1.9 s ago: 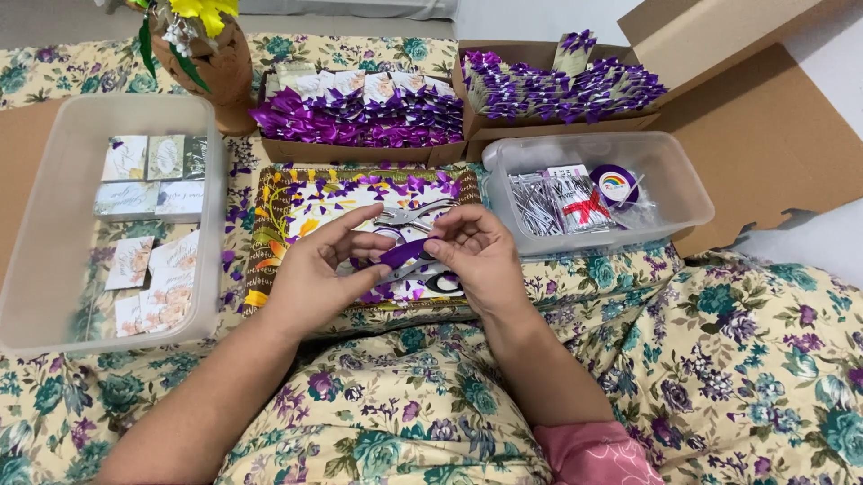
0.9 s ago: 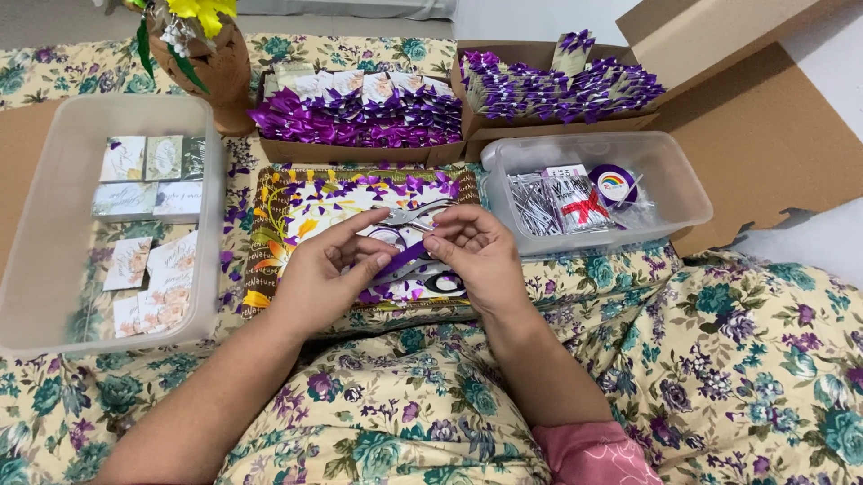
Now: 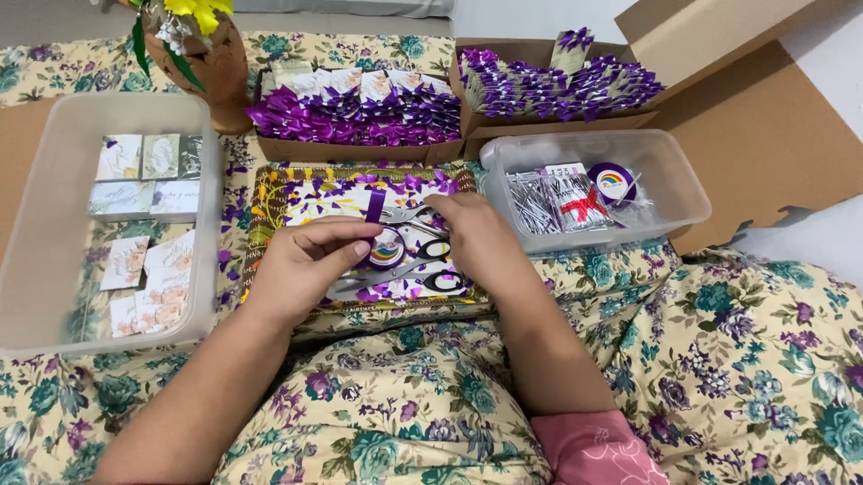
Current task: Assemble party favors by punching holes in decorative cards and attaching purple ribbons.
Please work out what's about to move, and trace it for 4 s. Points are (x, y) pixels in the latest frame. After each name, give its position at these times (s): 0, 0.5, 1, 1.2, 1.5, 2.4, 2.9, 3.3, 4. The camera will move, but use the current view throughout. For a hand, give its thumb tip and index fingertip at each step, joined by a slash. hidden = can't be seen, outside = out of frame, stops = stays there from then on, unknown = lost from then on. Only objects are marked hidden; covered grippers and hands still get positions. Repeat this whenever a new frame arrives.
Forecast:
purple ribbon piece: (372, 218) (361, 223) (356, 225) (356, 229) (370, 233) (390, 246) (389, 248) (371, 217) (353, 202)
black-handled scissors: (403, 271) (403, 271) (429, 264) (441, 261) (432, 274) (413, 280) (419, 284) (455, 280) (414, 269)
purple ribbon spool with rainbow label: (386, 249) (386, 249) (386, 249) (386, 249) (386, 249) (386, 249) (386, 249) (386, 249) (346, 252)
left hand: (364, 248)/(374, 228) (368, 258)/(368, 222) (356, 252)/(356, 218) (353, 250)/(355, 217) (363, 259)/(371, 226) (377, 286)/(391, 249) (379, 291)/(393, 252) (368, 265)/(373, 222) (332, 243)/(354, 204)
right hand: (454, 225)/(427, 204) (447, 276)/(419, 255) (475, 279)/(456, 257) (480, 298)/(464, 251) (456, 313)/(438, 266) (435, 322)/(414, 275) (434, 320)/(414, 275) (444, 316)/(433, 276) (389, 281)/(393, 248)

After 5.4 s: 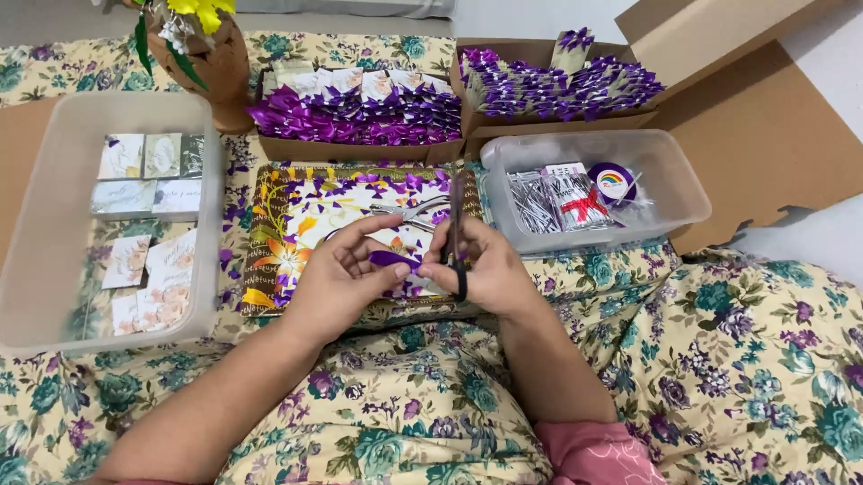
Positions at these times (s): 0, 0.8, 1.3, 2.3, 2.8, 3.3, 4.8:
purple ribbon piece: (395, 260) (403, 261) (395, 275) (404, 265) (404, 268) (368, 263) (368, 267)
black-handled scissors: (456, 236) (468, 224) (450, 232) (449, 266) (448, 247) (417, 264) (420, 270)
left hand: (404, 274)/(396, 220) (390, 259)/(396, 240) (407, 282)/(413, 255) (397, 269)/(399, 260) (399, 266)/(402, 260) (385, 266)/(388, 259) (388, 272)/(391, 266)
right hand: (422, 274)/(431, 247) (427, 265)/(445, 241) (420, 278)/(430, 254) (411, 272)/(429, 258) (414, 267)/(429, 252) (425, 311)/(428, 269) (429, 319)/(436, 274)

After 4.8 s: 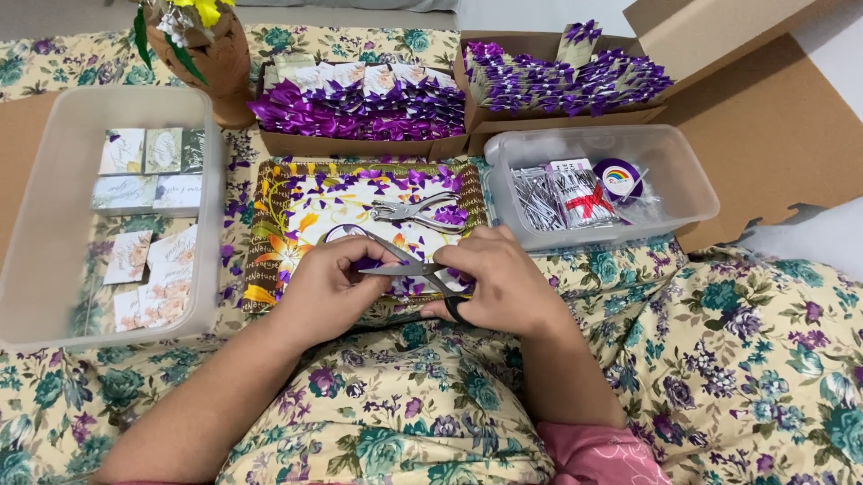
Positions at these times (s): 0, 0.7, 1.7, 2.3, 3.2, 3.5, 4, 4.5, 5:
purple ribbon piece: (369, 265) (361, 263) (380, 258) (401, 260) (410, 285) (412, 283) (410, 263) (407, 254) (402, 257)
black-handled scissors: (422, 268) (421, 268) (430, 238) (415, 245) (395, 246) stops
left hand: (389, 271)/(393, 264) (386, 268)/(385, 261) (385, 259)/(396, 243) (389, 263)/(391, 261) (399, 293)/(404, 291) (391, 289)/(395, 284) (392, 273)/(394, 264) (402, 264)/(399, 256) (401, 275)/(395, 255)
right hand: (431, 318)/(438, 273) (429, 297)/(441, 269) (436, 279)/(444, 239) (442, 266)/(437, 257) (434, 258)/(426, 256) (431, 286)/(424, 281) (426, 279)/(426, 264) (412, 261)/(418, 251) (413, 275)/(418, 245)

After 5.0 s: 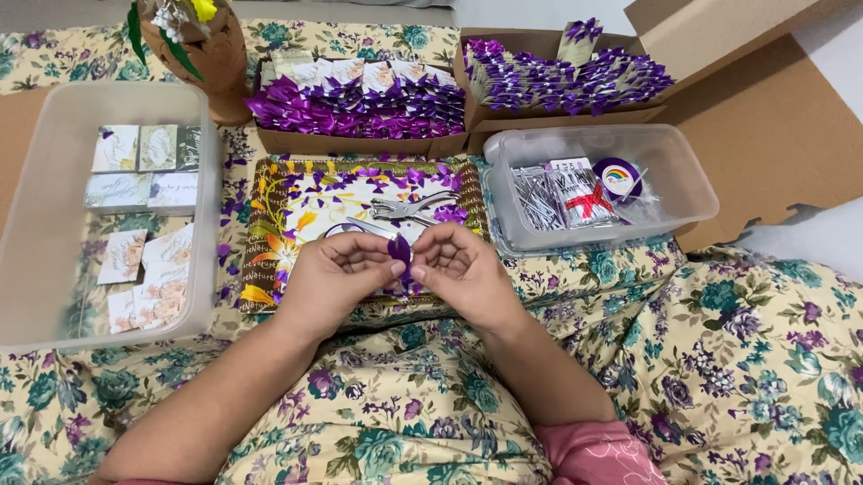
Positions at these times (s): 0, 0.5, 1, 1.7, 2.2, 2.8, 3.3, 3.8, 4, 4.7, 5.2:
purple ribbon piece: (401, 252) (401, 255) (399, 257) (400, 259) (400, 262) (404, 270) (402, 264) (400, 265) (402, 265) (403, 257) (401, 254)
silver twist tie: hidden hidden hidden hidden hidden hidden hidden hidden hidden (485, 183) (393, 244)
right hand: (411, 270)/(416, 240) (414, 270)/(414, 236) (411, 271)/(412, 234) (411, 262)/(409, 241) (411, 257)/(406, 246) (413, 266)/(410, 259) (537, 182)/(529, 177) (544, 205)/(529, 201) (544, 205)/(536, 201) (486, 192)/(480, 185) (406, 258)/(399, 236)

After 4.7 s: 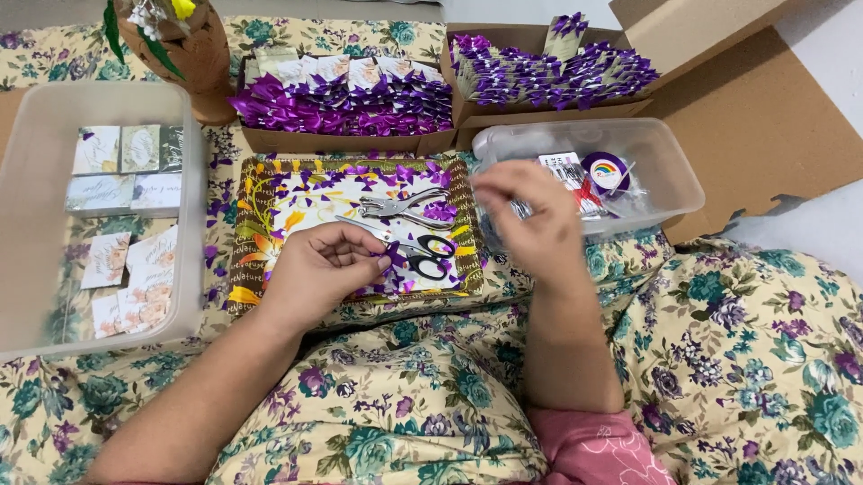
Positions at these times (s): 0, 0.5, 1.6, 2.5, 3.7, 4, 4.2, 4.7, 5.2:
purple ribbon piece: (394, 256) (391, 253) (385, 256) (390, 272) (395, 278) (396, 278) (393, 256) (387, 252) (386, 249)
silver twist tie: (473, 181) (382, 244) (388, 273) (393, 288) (392, 297) (392, 296) (392, 281) (386, 276) (385, 276)
right hand: (474, 189)/(468, 183) (396, 257)/(389, 235) (393, 259)/(389, 241) (396, 262)/(394, 253) (403, 268)/(392, 279) (401, 266)/(402, 268) (402, 267)/(413, 233) (388, 290)/(403, 243) (390, 294)/(404, 246)

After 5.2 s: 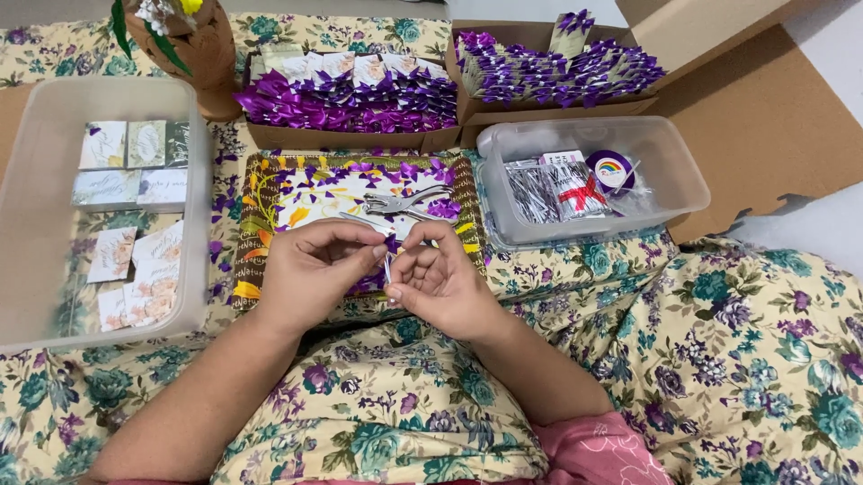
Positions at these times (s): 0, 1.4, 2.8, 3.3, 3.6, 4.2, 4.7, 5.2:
purple ribbon piece: (390, 245) (388, 249) (386, 245) (386, 244) (390, 242) (397, 243) (403, 244) (409, 257)
silver twist tie: (388, 272) (385, 276) (393, 275) (388, 274) (390, 273) (396, 274) (403, 274) (413, 254)
left hand: (379, 253)/(375, 236) (383, 256)/(368, 199) (383, 254)/(383, 259) (385, 246)/(383, 250) (385, 247)/(385, 249) (382, 242)/(376, 224) (394, 254)/(389, 234) (403, 269)/(399, 246)
right hand: (394, 290)/(408, 242) (388, 294)/(405, 244) (390, 288)/(393, 277) (386, 293)/(387, 280) (386, 293)/(388, 279) (421, 251)/(410, 238) (408, 260)/(404, 252) (411, 262)/(416, 256)

